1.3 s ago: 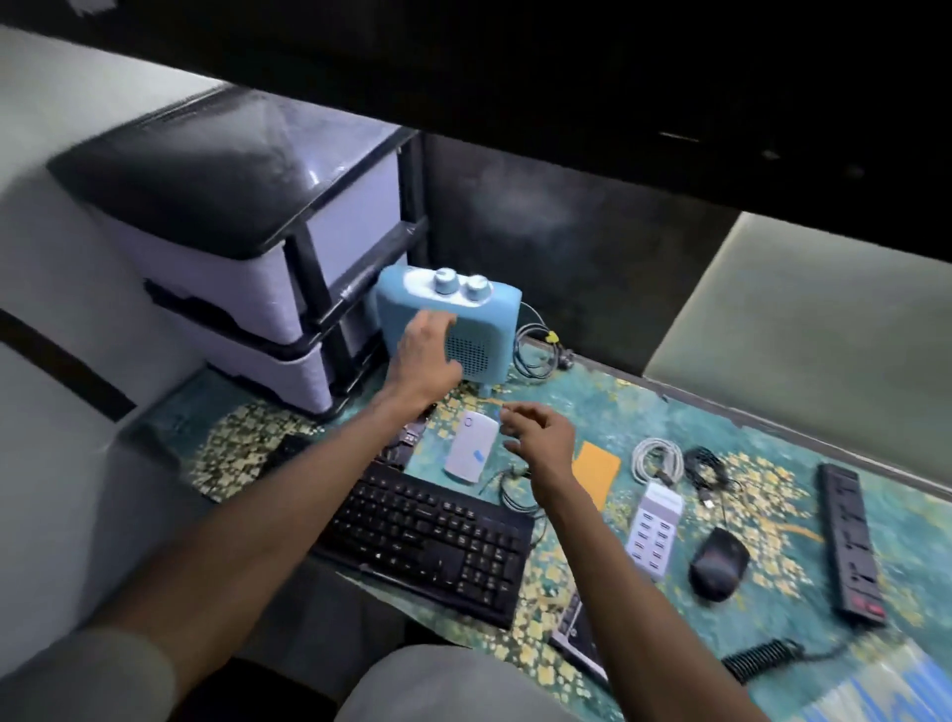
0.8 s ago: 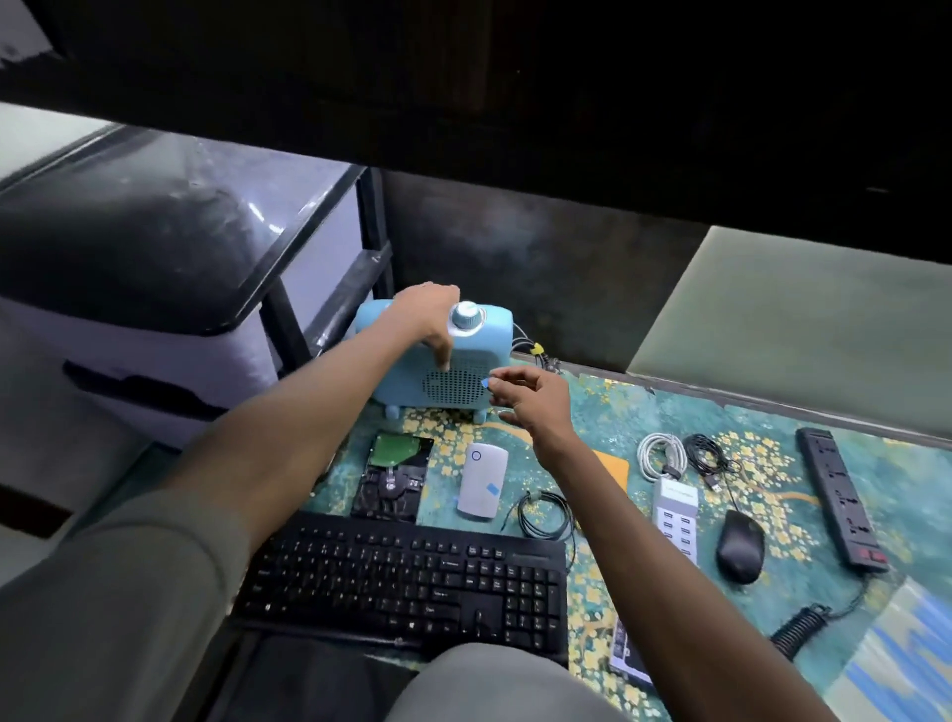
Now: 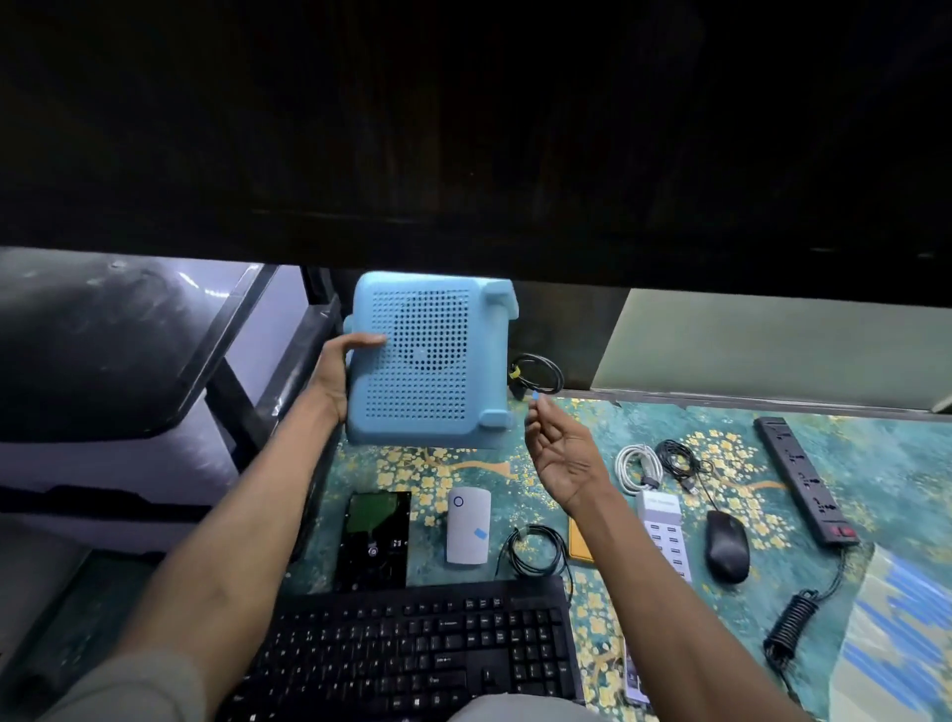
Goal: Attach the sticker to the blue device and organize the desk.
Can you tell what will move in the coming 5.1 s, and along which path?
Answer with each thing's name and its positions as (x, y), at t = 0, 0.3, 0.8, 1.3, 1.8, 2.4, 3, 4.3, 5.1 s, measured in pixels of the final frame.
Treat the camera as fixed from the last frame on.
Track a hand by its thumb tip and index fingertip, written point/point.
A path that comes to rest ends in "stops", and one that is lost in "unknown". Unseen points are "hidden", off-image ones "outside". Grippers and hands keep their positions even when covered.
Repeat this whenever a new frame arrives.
light blue fan heater: (431, 359) (440, 395) (431, 398) (435, 394) (409, 378) (389, 404) (408, 417) stops
small blue sticker: (534, 396) (513, 395) hidden hidden hidden hidden hidden hidden hidden
backing sheet with blue stickers: (892, 640) (892, 640) (892, 640) (892, 640) (892, 640) (892, 640) (892, 640) (892, 640) (868, 691)
left hand: (389, 348)/(409, 342) (396, 386)/(409, 377) (382, 388)/(401, 378) (394, 382)/(410, 372) (436, 390)/(427, 326) (404, 423)/(413, 351) (522, 443)/(496, 394) (762, 590)/(742, 555) (871, 677)/(867, 660)
right hand: (536, 403)/(532, 401) (511, 398)/(512, 395) (509, 415)/(515, 434) (519, 427)/(523, 429) (534, 445)/(533, 450) (518, 450)/(518, 455) (616, 514)/(613, 520) (858, 652)/(851, 653) outside

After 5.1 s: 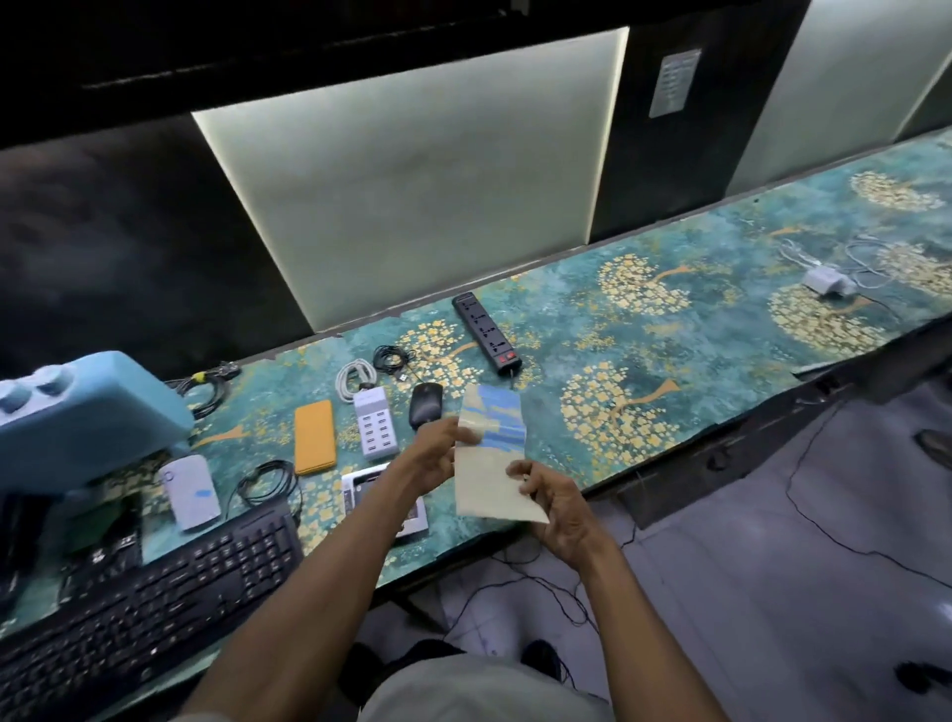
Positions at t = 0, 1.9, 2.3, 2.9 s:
backing sheet with blue stickers: (494, 454) outside outside hidden
left hand: (478, 443)/(482, 434) outside outside outside
right hand: (521, 489)/(512, 474) outside outside outside

